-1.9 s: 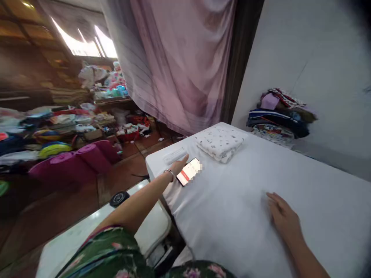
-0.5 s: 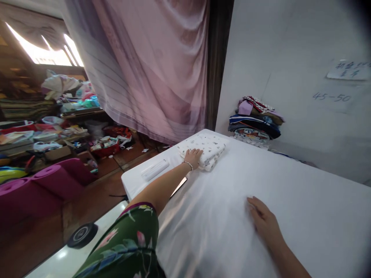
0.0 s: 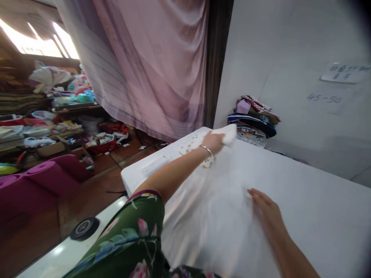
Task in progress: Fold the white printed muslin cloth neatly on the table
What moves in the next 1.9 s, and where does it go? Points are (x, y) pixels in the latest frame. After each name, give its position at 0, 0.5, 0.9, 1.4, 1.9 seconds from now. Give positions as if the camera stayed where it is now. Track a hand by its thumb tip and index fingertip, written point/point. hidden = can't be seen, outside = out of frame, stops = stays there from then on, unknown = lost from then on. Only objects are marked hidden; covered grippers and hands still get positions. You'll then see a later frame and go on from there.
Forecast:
white printed muslin cloth: (219, 139) (280, 241) (265, 246) (295, 202) (316, 241)
left hand: (223, 146)/(224, 142) outside/(270, 277) (281, 230)/(271, 206) (236, 155)/(244, 151) (221, 185)/(221, 181)

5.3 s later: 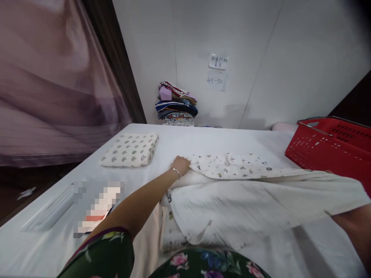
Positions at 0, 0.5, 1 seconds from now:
white printed muslin cloth: (249, 199) (240, 109) (220, 152)
left hand: (190, 165)/(190, 164) (141, 1)/(147, 21) (189, 75)/(187, 83)

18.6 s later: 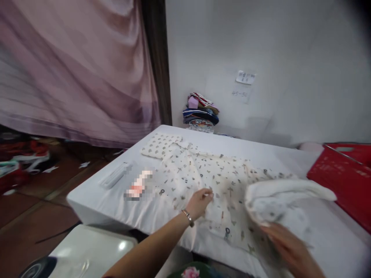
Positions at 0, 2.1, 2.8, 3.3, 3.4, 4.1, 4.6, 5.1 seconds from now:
white printed muslin cloth: (223, 193) (212, 191) (221, 190) (218, 189) (221, 189) (215, 187) (222, 190) (219, 190)
left hand: (211, 194)/(211, 193) (261, 179)/(259, 186) (251, 188)/(255, 176) (251, 180)/(249, 180) (247, 168)/(246, 165) (243, 192)/(246, 202) (253, 187)/(252, 183) (247, 209)/(247, 203)
right hand: (269, 245)/(258, 237) (290, 186)/(293, 186) (297, 199)/(287, 193) (294, 205)/(288, 204) (317, 205)/(311, 200) (290, 232)/(289, 238) (295, 260)/(278, 265) (264, 229)/(256, 230)

